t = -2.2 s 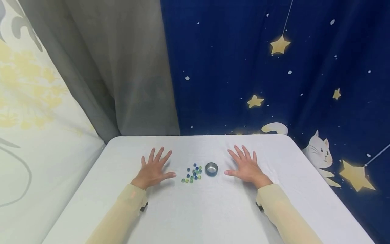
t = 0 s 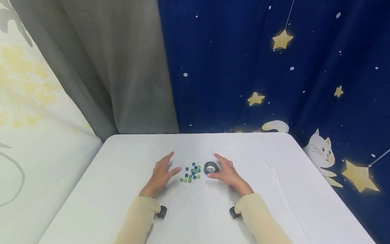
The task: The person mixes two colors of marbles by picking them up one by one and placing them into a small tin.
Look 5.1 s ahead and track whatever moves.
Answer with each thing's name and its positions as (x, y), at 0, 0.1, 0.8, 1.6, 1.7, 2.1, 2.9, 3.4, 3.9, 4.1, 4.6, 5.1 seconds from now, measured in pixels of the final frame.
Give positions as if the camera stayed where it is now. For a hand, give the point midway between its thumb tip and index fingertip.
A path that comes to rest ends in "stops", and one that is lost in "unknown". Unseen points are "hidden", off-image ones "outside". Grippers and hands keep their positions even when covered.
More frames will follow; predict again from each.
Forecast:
green glass marble: (182, 180) (182, 180) (182, 180) (182, 180) (182, 180) (182, 180) (182, 180) (181, 178) (181, 178) (181, 177) (183, 171) (188, 169)
left hand: (173, 160) (173, 160) (175, 162) (178, 173) (178, 174) (177, 177) (177, 179) (178, 179) (178, 179) (178, 178) (180, 172) (185, 169)

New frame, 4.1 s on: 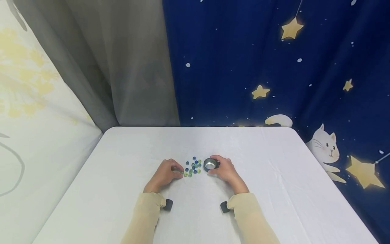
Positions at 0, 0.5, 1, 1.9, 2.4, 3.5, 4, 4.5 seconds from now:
green glass marble: (182, 173) (185, 167) (190, 165) (196, 160) (203, 159) (206, 157) (208, 160) hidden
left hand: (179, 174) (182, 168) (187, 165) (193, 160) (199, 158) (203, 158) (205, 160) (204, 161)

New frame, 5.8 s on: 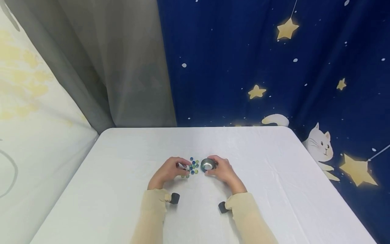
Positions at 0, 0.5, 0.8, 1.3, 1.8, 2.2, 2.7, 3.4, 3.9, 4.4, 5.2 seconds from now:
yellow-green glass marble: (183, 175) (183, 175) (183, 175) (182, 174) (182, 174) (183, 173) (184, 170) (186, 168) (190, 167) (197, 163) (205, 160)
left hand: (186, 170) (181, 176) (180, 176) (179, 176) (180, 176) (180, 175) (181, 172) (183, 170) (186, 168) (194, 165) (201, 161)

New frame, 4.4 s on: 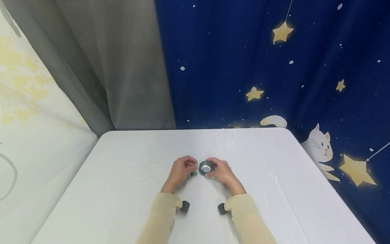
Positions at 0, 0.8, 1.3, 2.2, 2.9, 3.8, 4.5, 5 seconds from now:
yellow-green glass marble: (197, 165) (204, 161) (205, 162) (209, 167) hidden hidden hidden hidden
left hand: (193, 166) (201, 162) (202, 162) (193, 163) (181, 169) (180, 174) stops

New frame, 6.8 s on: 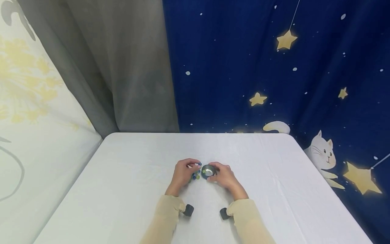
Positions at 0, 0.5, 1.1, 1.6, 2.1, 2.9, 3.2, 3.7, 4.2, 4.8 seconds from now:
dark blue glass marble: (200, 164) (205, 164) (209, 174) hidden hidden hidden hidden hidden hidden hidden
left hand: (196, 165) (202, 165) (203, 166) (198, 167) (192, 170) (185, 172) (184, 170) (184, 170) (183, 170) (188, 165)

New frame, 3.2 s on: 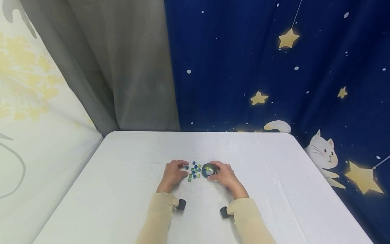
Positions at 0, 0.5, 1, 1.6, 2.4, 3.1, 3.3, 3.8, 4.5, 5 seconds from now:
teal blue glass marble: (186, 167) (187, 168) (187, 167) (193, 163) (202, 163) (207, 165) hidden hidden hidden hidden
left hand: (184, 169) (184, 169) (184, 169) (189, 164) (199, 165) (203, 166) (202, 166) (190, 162) (184, 173) (185, 179)

